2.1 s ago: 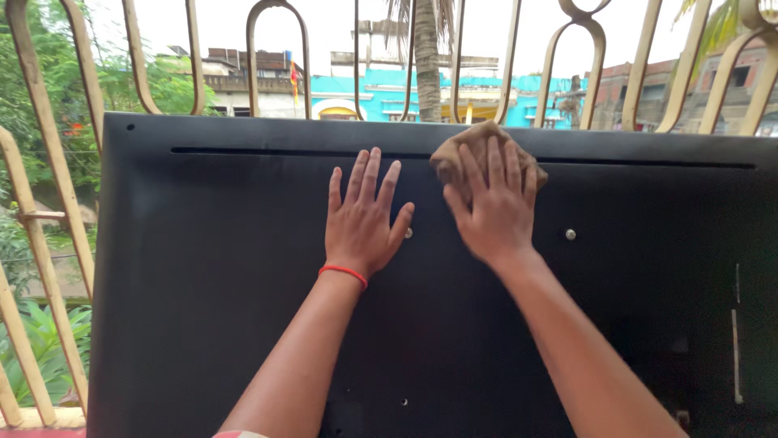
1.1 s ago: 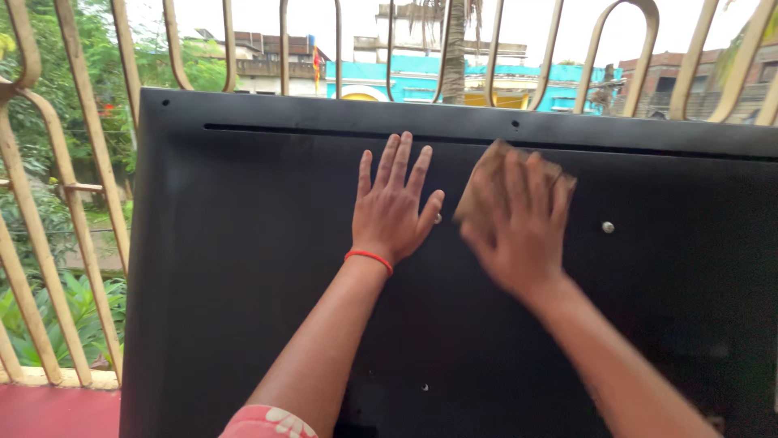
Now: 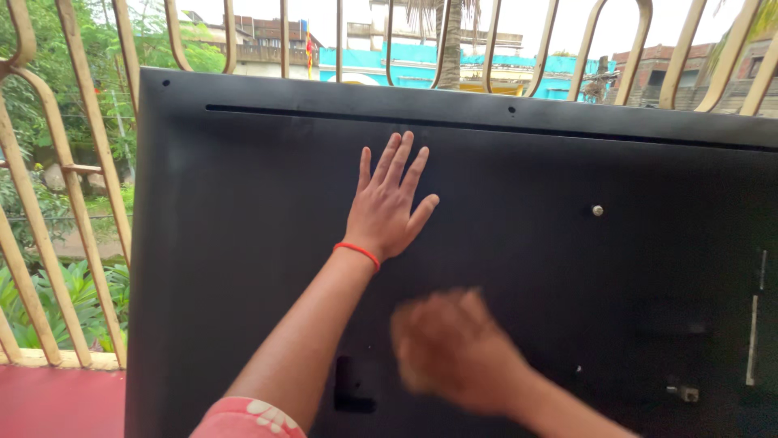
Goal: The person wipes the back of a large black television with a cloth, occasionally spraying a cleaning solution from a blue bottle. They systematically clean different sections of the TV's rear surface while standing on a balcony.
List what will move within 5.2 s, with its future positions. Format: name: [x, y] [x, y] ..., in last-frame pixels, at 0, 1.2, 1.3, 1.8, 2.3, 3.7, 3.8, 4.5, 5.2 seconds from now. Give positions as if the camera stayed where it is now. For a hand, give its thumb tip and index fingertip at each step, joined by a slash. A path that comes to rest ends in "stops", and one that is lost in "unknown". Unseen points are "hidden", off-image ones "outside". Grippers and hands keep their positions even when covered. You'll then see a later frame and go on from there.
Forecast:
brown cleaning cloth: [435, 338] [461, 376] [498, 319] [449, 366] [421, 261] [411, 346] [415, 374] [450, 361] [430, 359]
left hand: [436, 197]/[424, 147] [428, 256]/[393, 207] [425, 267]/[395, 218] [418, 266]/[403, 226] [350, 239]/[355, 212] [378, 268]/[355, 230] [387, 273]/[361, 235] [388, 345]/[375, 297] [391, 349]/[379, 302]
right hand: [427, 373]/[407, 339] [451, 406]/[430, 382] [484, 347]/[476, 308] [436, 407]/[420, 361] [415, 304]/[387, 274] [420, 390]/[392, 373] [425, 420]/[399, 403] [427, 399]/[413, 357] [403, 384]/[399, 350]

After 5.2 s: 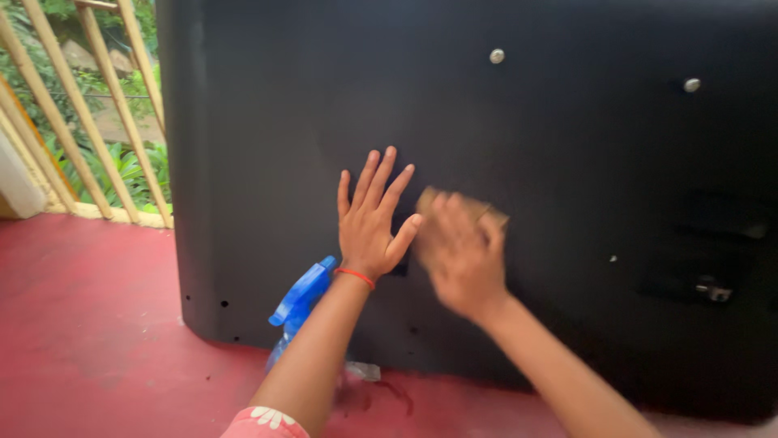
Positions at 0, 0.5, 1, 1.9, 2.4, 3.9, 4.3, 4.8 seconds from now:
brown cleaning cloth: [459, 226] [431, 351] [469, 250] [455, 312] [557, 129] [639, 113] [534, 304] [646, 125]
left hand: [419, 215]/[407, 166] [409, 212]/[400, 164] [410, 216]/[400, 166] [410, 212]/[400, 162] [409, 213]/[401, 163] [406, 212]/[398, 165] [407, 214]/[398, 166] [455, 218]/[442, 167]
right hand: [430, 250]/[427, 217] [441, 387]/[407, 369] [459, 274]/[430, 250] [457, 350]/[423, 334] [527, 155]/[547, 108] [625, 127]/[607, 97] [539, 331]/[502, 309] [641, 155]/[606, 118]

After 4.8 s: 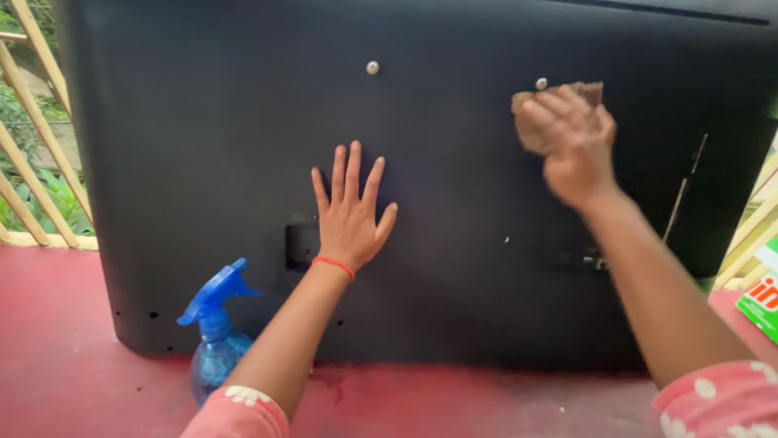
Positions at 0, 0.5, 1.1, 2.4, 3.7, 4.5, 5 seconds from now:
brown cleaning cloth: [556, 116] [517, 324] [504, 294] [497, 218] [544, 126] [471, 249] [445, 130]
left hand: [394, 206]/[379, 158] [412, 214]/[396, 166] [410, 213]/[394, 166] [380, 213]/[371, 165] [384, 215]/[370, 170] [381, 214]/[368, 171] [383, 220]/[374, 169]
right hand: [554, 143]/[522, 110] [509, 350]/[478, 341] [516, 324]/[475, 308] [496, 238]/[463, 232] [533, 150]/[507, 119] [479, 278]/[440, 269] [435, 155]/[403, 130]

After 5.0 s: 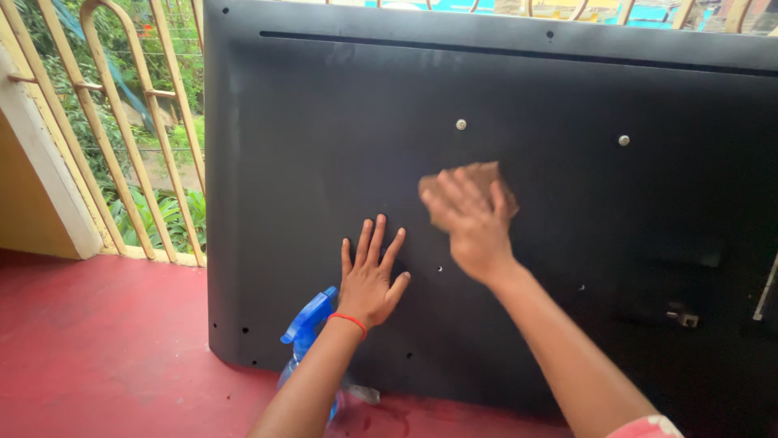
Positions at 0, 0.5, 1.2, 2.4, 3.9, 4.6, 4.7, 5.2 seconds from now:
brown cleaning cloth: [468, 195] [479, 291] [478, 323] [606, 300] [410, 212] [439, 150] [411, 199] [424, 207]
blue spray bottle: [305, 350] [305, 350] [349, 413] outside hidden hidden hidden hidden
left hand: [409, 276]/[402, 228] [381, 300]/[390, 257] [382, 323]/[386, 319] [585, 342]/[569, 312] [371, 150]/[361, 103] [381, 153]/[373, 107] [383, 152]/[376, 107] [327, 126]/[307, 85]
right hand: [459, 218]/[429, 194] [482, 323]/[444, 313] [493, 354]/[453, 329] [613, 301]/[600, 266] [386, 241]/[372, 213] [406, 167]/[408, 132] [383, 223]/[377, 185] [422, 228]/[392, 209]

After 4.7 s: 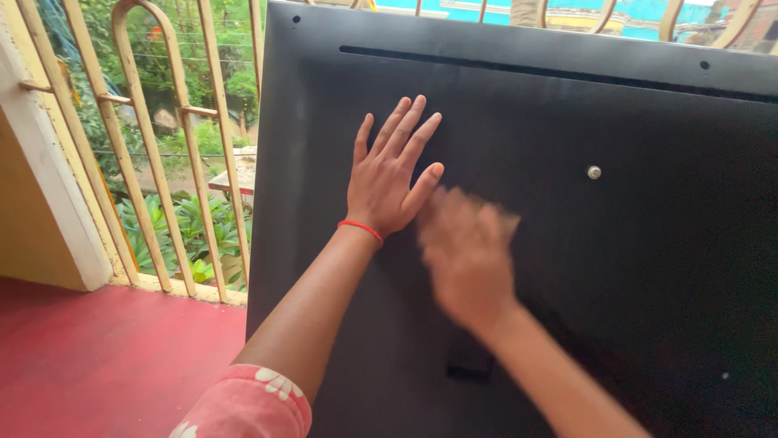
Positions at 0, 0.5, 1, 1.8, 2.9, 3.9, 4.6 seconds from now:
brown cleaning cloth: [468, 224] [483, 234] [407, 262] [561, 67] [394, 155] [520, 214] [338, 415]
left hand: [440, 166]/[435, 114] [374, 133]/[355, 86] [367, 129]/[361, 91] [350, 121]/[335, 84] [327, 144]/[316, 109] [384, 247]/[371, 198] [357, 269]/[345, 216]
right hand: [430, 250]/[428, 205] [478, 260]/[444, 235] [388, 305]/[369, 258] [513, 81]/[511, 52] [370, 189]/[356, 171] [483, 232]/[478, 190] outside

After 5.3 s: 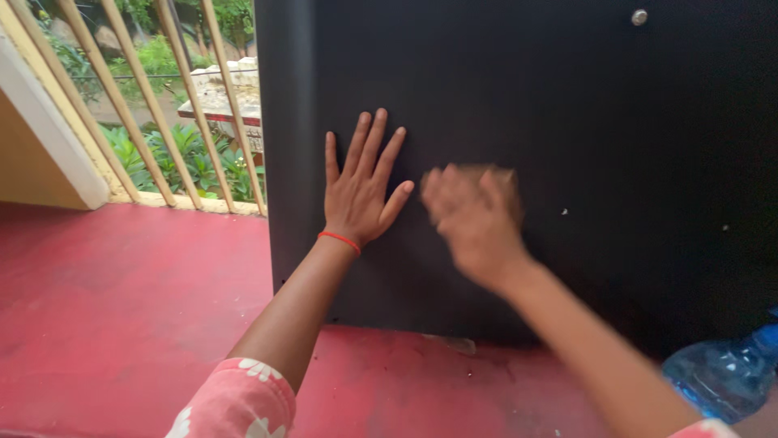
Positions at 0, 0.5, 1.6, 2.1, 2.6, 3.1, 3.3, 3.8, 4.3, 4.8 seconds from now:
brown cleaning cloth: [474, 198] [482, 293] [554, 186] [695, 153] [479, 87] [681, 61] [706, 47] outside outside outside
left hand: [411, 180]/[397, 128] [406, 188]/[400, 138] [401, 189]/[397, 143] [455, 51]/outside [439, 40]/outside [444, 47]/outside outside outside outside outside
right hand: [445, 226]/[427, 191] [469, 311]/[446, 293] [532, 207]/[532, 164] [651, 149]/[705, 111] [428, 126]/[417, 88] [639, 93]/[639, 52] [661, 75]/[669, 36] outside outside outside

